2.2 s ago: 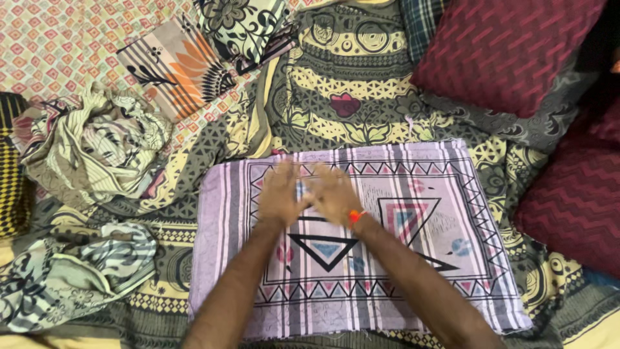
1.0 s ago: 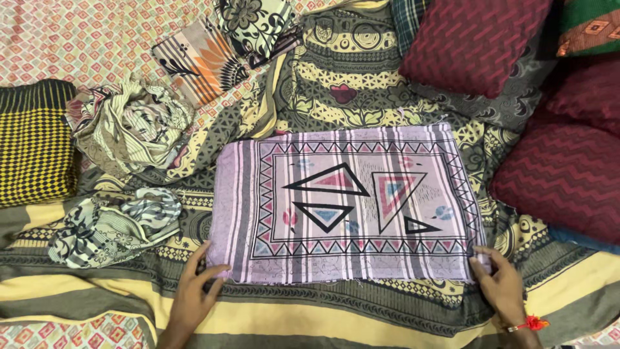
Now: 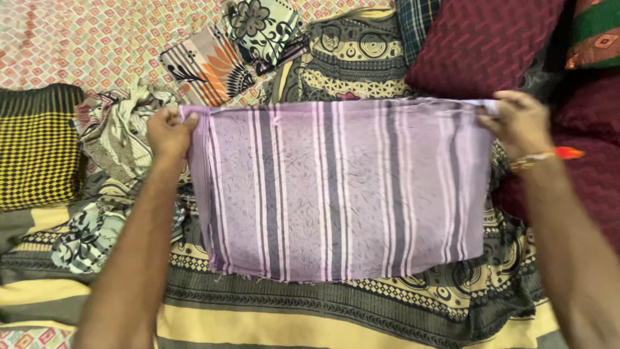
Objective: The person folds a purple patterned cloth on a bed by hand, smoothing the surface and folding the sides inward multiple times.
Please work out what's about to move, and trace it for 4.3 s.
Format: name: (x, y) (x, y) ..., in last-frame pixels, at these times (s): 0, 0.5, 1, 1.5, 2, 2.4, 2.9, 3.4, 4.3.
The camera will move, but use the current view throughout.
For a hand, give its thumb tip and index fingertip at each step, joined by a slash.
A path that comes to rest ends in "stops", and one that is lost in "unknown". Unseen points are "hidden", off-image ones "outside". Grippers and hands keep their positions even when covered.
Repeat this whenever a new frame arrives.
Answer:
purple patterned cloth: (339, 189) (333, 198) (349, 208) (350, 215) (350, 215) (350, 215) (350, 215) (350, 215) (357, 212)
left hand: (195, 120)/(187, 116) (217, 252)/(198, 243) (223, 290)/(209, 284) (265, 265)/(248, 249) (263, 264)/(243, 245) (282, 214)/(277, 194) (276, 185)/(263, 164) (278, 209)/(270, 189) (274, 283)/(272, 277)
right hand: (502, 105)/(500, 99) (463, 242)/(478, 235) (505, 256)/(513, 255) (337, 274)/(333, 254) (416, 245)/(424, 221) (332, 233)/(330, 214) (388, 154)/(399, 135) (324, 266)/(324, 236) (306, 309)/(302, 295)

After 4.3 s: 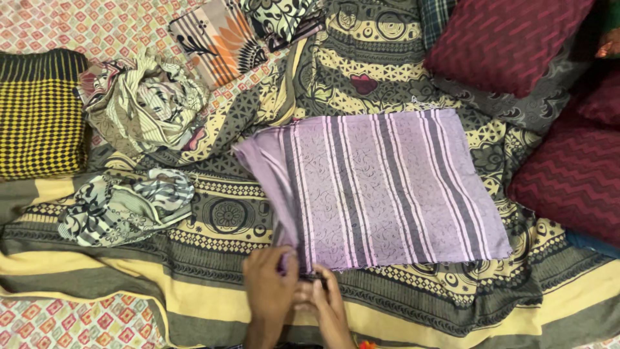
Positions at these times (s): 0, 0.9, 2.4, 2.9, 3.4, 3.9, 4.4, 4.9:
purple patterned cloth: (373, 190) (400, 197) (396, 115) (383, 91) (323, 152) stops
left hand: (289, 255)/(287, 250) (321, 260)/(334, 213) (290, 7)/(290, 5) (268, 132)/(272, 128) (355, 262)/(352, 226) (361, 232)/(361, 214) (359, 220)/(349, 206) (362, 218)/(361, 201)
right hand: (318, 283)/(312, 269) (361, 256)/(351, 253) (548, 26)/(557, 20) (566, 120)/(565, 128) (383, 233)/(397, 226) (383, 240)/(391, 224) (371, 226)/(381, 214) (368, 228)/(378, 218)

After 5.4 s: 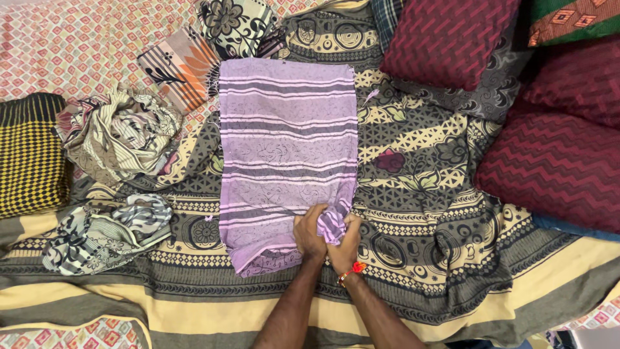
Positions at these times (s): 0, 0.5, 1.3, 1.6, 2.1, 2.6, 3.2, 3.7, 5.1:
purple patterned cloth: (288, 163) (284, 164) (296, 178) (299, 189) (311, 198) (332, 219) (351, 239) (355, 240) (331, 272)
left hand: (327, 216)/(326, 205) (336, 236)/(335, 218) (337, 226)/(336, 209) (325, 221)/(334, 206) (336, 231)/(343, 221) (357, 250)/(372, 234) (352, 239)/(361, 219) (344, 256)/(335, 232) (334, 305)/(347, 268)
right hand: (327, 227)/(343, 220) (347, 218)/(352, 220) (358, 240)/(354, 232) (351, 249)/(359, 233) (349, 259)/(355, 258) (373, 265)/(386, 252) (379, 271)/(388, 267) (374, 256)/(382, 239) (338, 226)/(337, 218)

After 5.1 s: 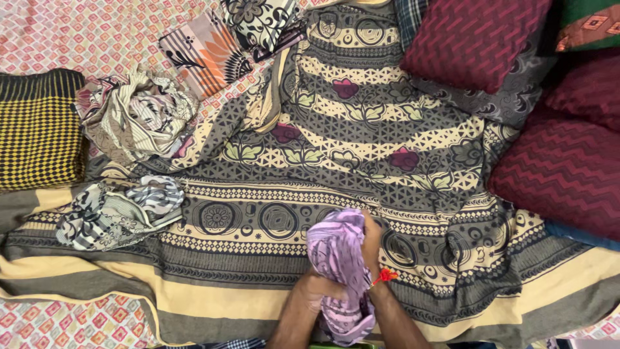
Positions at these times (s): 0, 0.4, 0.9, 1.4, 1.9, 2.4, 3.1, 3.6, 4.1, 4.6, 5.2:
purple patterned cloth: (341, 267) (320, 260) (344, 234) (310, 216) (330, 213) (312, 202) (319, 199) stops
left hand: (344, 298)/(358, 263) (333, 291)/(343, 251) (251, 230)/(245, 223) (229, 196)/(216, 185) (283, 262)/(292, 246) (233, 252)/(234, 244) (353, 196)/(351, 190) (338, 164)/(332, 162) (344, 226)/(339, 204) (332, 222)/(332, 217) (332, 222)/(333, 220)
right hand: (349, 222)/(348, 214) (384, 231)/(378, 212) (512, 217)/(522, 220) (425, 199)/(424, 196) (475, 173)/(476, 173) (465, 176)/(474, 175) (373, 219)/(384, 208) (389, 257)/(389, 250) (364, 221)/(366, 208) (356, 221)/(359, 214) (338, 224)/(346, 208)

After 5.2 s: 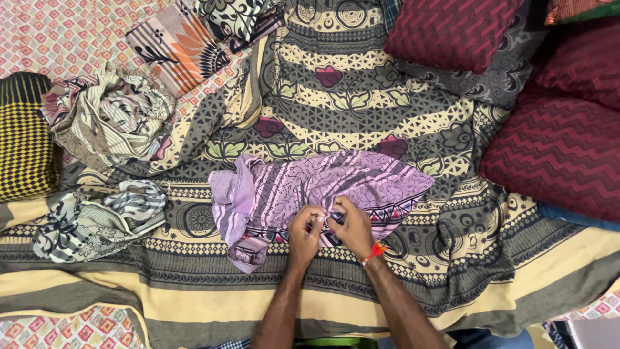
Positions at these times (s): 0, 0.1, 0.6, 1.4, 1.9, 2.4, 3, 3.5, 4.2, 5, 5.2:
purple patterned cloth: (310, 197) (310, 197) (312, 196) (311, 197) (349, 215) (320, 179) (326, 147) (327, 149) (316, 159) (319, 154) (320, 154)
left hand: (321, 216)/(322, 215) (321, 217)/(322, 215) (312, 213)/(315, 207) (319, 219)/(323, 209) (226, 250)/(220, 233) (34, 166)/(58, 171) (365, 312)/(367, 275) (269, 206)/(263, 184) (215, 226)/(213, 223) (259, 252)/(252, 232) (240, 245)/(238, 242)
right hand: (328, 218)/(335, 201) (328, 216)/(334, 198) (345, 212)/(352, 210) (375, 247)/(383, 228) (497, 271)/(501, 272) (540, 94)/(543, 86) (454, 133)/(472, 121) (362, 277)/(379, 247) (372, 284)/(365, 270) (363, 254)/(360, 239) (359, 266)/(358, 256)

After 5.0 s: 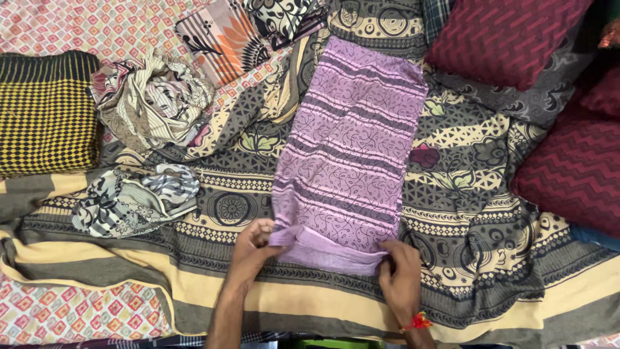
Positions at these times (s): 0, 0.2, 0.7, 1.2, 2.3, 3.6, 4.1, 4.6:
purple patterned cloth: (349, 157) (349, 157) (344, 159) (343, 160) (337, 166) (343, 164) (327, 150) (317, 156)
left hand: (281, 248)/(277, 227) (264, 240)/(263, 236) (253, 242)/(252, 234) (249, 248)/(248, 234) (249, 255)/(238, 251) (244, 236)/(237, 230) (200, 190)/(191, 180) (311, 256)/(306, 245)
right hand: (385, 261)/(383, 246) (379, 273)/(378, 263) (383, 279)/(391, 281) (312, 276)/(324, 255) (366, 295)/(367, 282) (369, 295)/(374, 301) (377, 233)/(383, 245) (413, 106)/(411, 92)

